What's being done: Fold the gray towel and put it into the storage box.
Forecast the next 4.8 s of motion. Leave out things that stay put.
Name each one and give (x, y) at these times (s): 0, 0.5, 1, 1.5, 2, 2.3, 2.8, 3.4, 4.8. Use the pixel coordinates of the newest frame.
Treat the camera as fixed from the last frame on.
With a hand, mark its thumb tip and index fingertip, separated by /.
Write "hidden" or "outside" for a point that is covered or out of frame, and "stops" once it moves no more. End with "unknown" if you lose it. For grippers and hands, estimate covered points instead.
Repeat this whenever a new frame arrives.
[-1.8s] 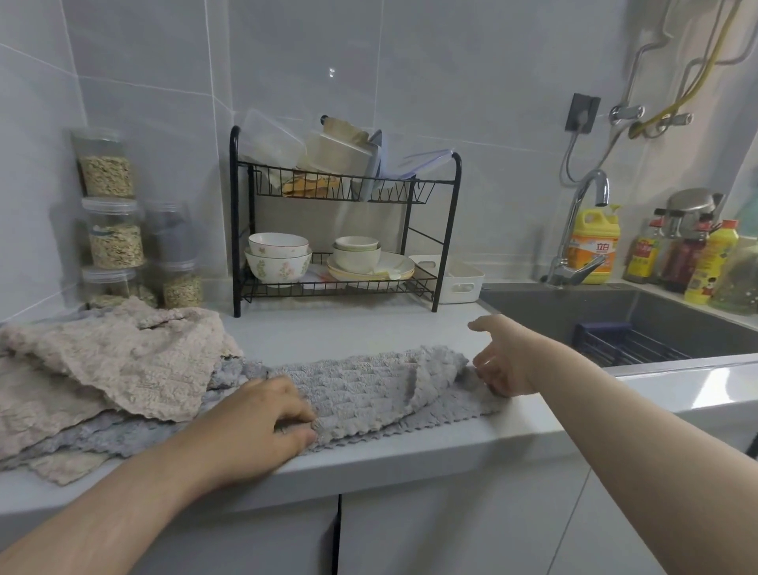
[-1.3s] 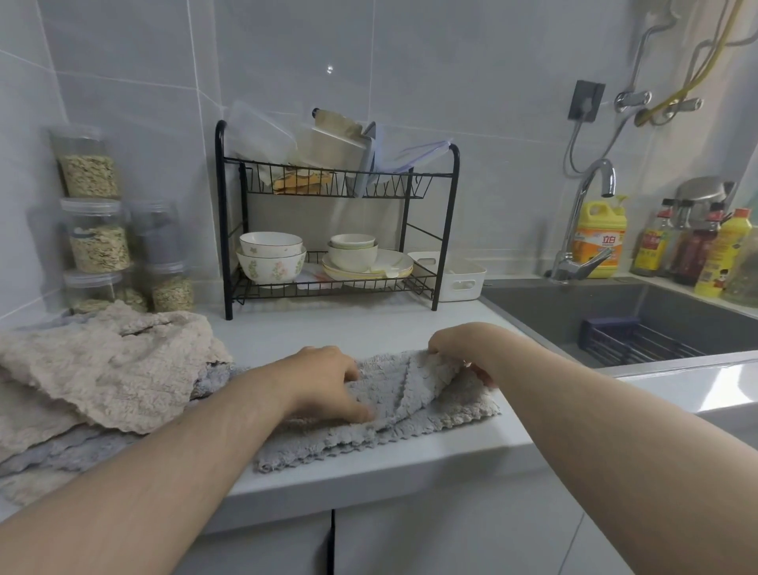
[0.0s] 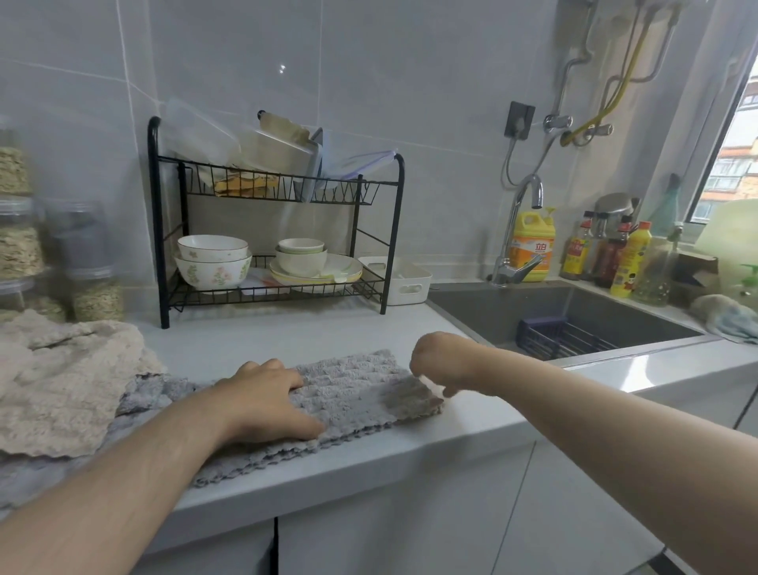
gray textured towel: (332, 405) (343, 400) (375, 381) (323, 418) (315, 399) (334, 392) (305, 371) stops
left hand: (324, 425)/(307, 377) (353, 423)/(323, 372) (295, 347)/(277, 334) (215, 352)/(206, 377) (217, 349)/(197, 381) (218, 350)/(201, 381) (290, 362)/(292, 346) (275, 349)/(280, 348) (275, 359)/(260, 332)
right hand: (417, 371)/(418, 372) (408, 352)/(410, 356) (434, 310)/(430, 310) (286, 378)/(295, 386) (320, 346)/(314, 353) (351, 377)/(376, 384) (321, 342)/(321, 310) (329, 368)/(326, 339) (326, 370)/(331, 341)

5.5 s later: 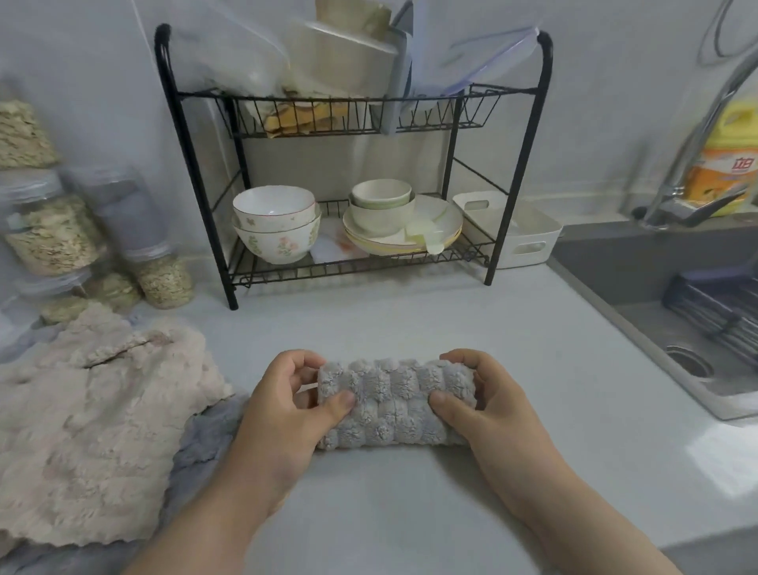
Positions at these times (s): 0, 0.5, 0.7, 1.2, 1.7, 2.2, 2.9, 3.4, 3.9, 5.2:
gray textured towel: (394, 404) (390, 362) (432, 266) hidden hidden hidden hidden hidden hidden outside
left hand: (353, 394)/(332, 362) (349, 385)/(358, 360) (384, 291)/(387, 267) outside unknown
right hand: (431, 397)/(435, 368) (432, 389)/(424, 376) (477, 311)/(465, 297) outside unknown

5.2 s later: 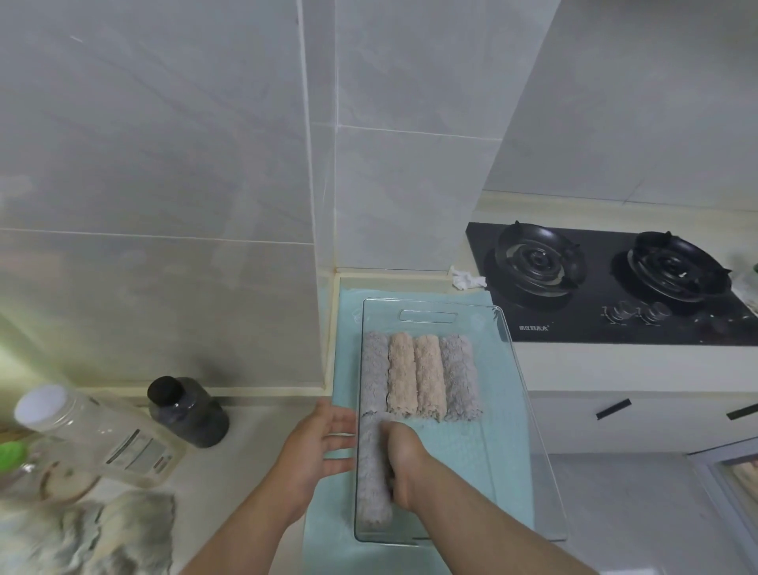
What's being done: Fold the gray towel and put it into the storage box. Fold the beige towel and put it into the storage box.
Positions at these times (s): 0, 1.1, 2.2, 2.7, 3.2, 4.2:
gray textured towel: (373, 471) (384, 494) hidden hidden hidden hidden
left hand: (324, 397)/(357, 417) (259, 364)/(287, 358) unknown
right hand: (372, 429)/(358, 433) (399, 365)/(389, 347) unknown

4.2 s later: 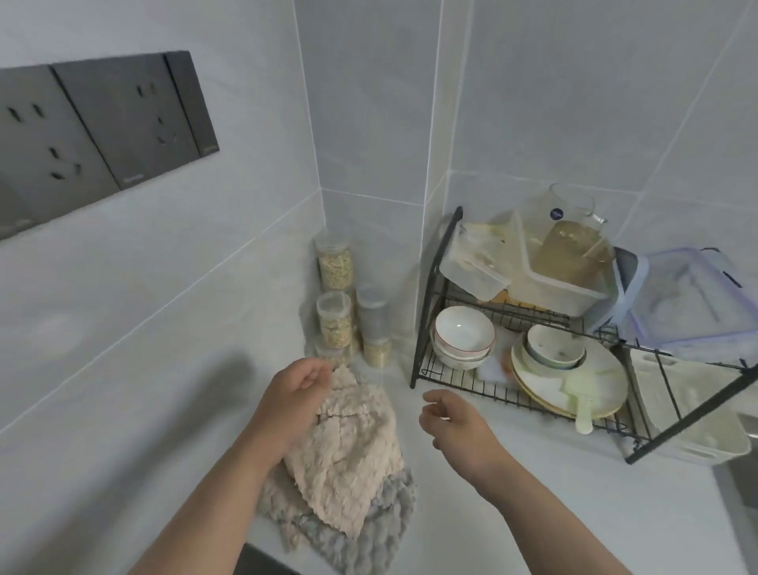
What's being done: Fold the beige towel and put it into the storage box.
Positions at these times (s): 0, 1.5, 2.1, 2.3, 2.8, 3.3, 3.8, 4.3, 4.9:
beige textured towel: (343, 451) (324, 474) (351, 529) (442, 573) (550, 569) outside outside (505, 561) (520, 542)
left hand: (332, 368)/(339, 362) (354, 366)/(358, 374) (339, 361)/(338, 379) (407, 382)/(406, 399) (483, 466)/(476, 467) outside (472, 489)/(462, 486) (465, 446)/(467, 426) (464, 424)/(468, 424)
right hand: (422, 412)/(419, 395) (373, 464)/(377, 472) (470, 526)/(460, 546) (598, 542)/outside outside outside outside/(581, 563) outside/(579, 559) (614, 496)/(613, 487)

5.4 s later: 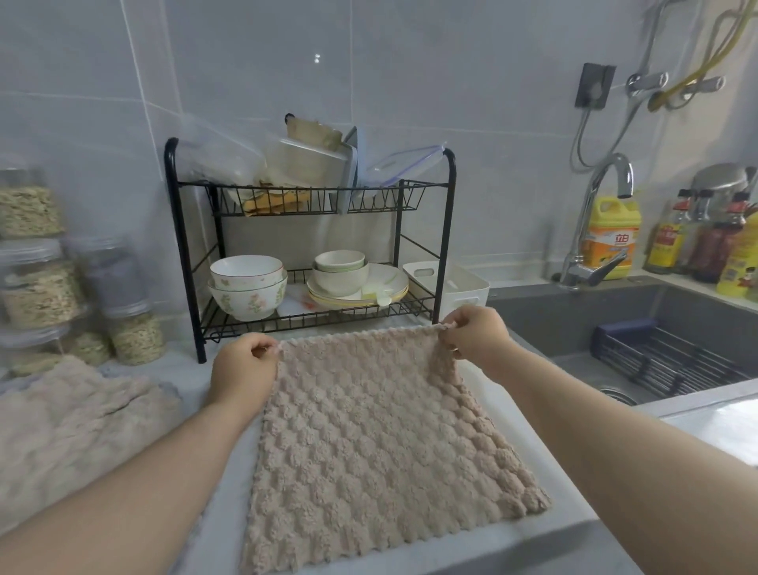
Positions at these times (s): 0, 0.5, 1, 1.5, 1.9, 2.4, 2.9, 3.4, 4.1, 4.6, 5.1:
beige textured towel: (379, 445) (386, 453) (395, 480) (392, 490) (396, 494) (395, 485) (402, 460) (389, 432) (445, 418) (396, 430) (400, 410)
left hand: (274, 346)/(281, 349) (257, 397)/(265, 397) (258, 469)/(271, 467) (249, 522)/(259, 546) (247, 554)/(253, 572) (278, 538)/(263, 551) (349, 490)/(343, 425) (348, 437)/(345, 393) (443, 432)/(415, 391) (262, 376)/(253, 407) (248, 382)/(245, 405)
right hand: (451, 338)/(445, 334) (492, 377)/(497, 378) (542, 474)/(541, 467) (549, 511)/(542, 512) (559, 519)/(562, 509) (510, 421)/(524, 442) (484, 423)/(478, 382) (457, 406)/(449, 367) (503, 367)/(483, 340) (400, 366)/(388, 355) (325, 421)/(329, 400)

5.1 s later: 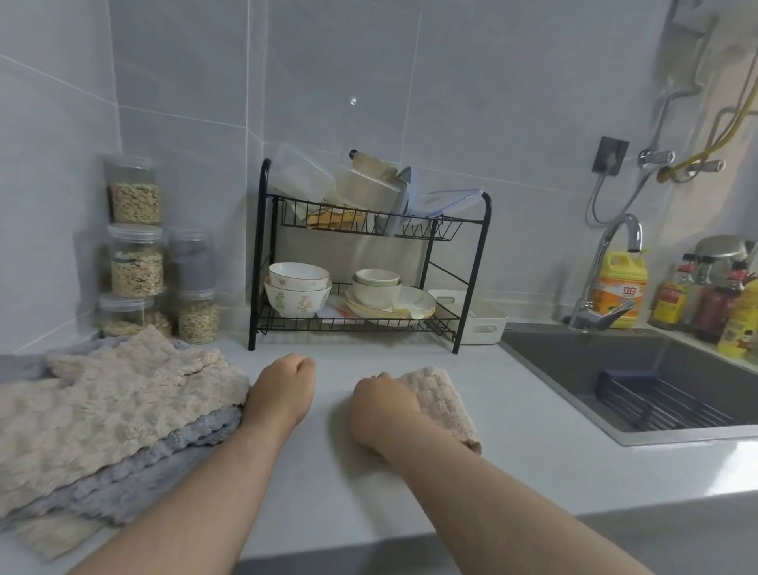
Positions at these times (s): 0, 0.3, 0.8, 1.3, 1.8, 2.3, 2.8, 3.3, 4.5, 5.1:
beige textured towel: (432, 405) (424, 396) (401, 406) (378, 399) (372, 377) (370, 381) (368, 391) (372, 386) (404, 316) outside
left hand: (304, 364)/(299, 384) (305, 366)/(300, 383) (329, 362)/(322, 377) (367, 382)/(356, 380) (347, 367)/(351, 363) (321, 380)/(343, 368) (352, 398)/(344, 357) (342, 389)/(332, 366) (379, 319)/(372, 316) outside
right hand: (367, 406)/(368, 391) (367, 402)/(362, 406) (416, 393)/(435, 396) (380, 379)/(384, 360) (391, 382)/(389, 375) (409, 397)/(388, 379) (384, 401)/(392, 365) (389, 385)/(404, 357) (436, 313)/(439, 311) outside

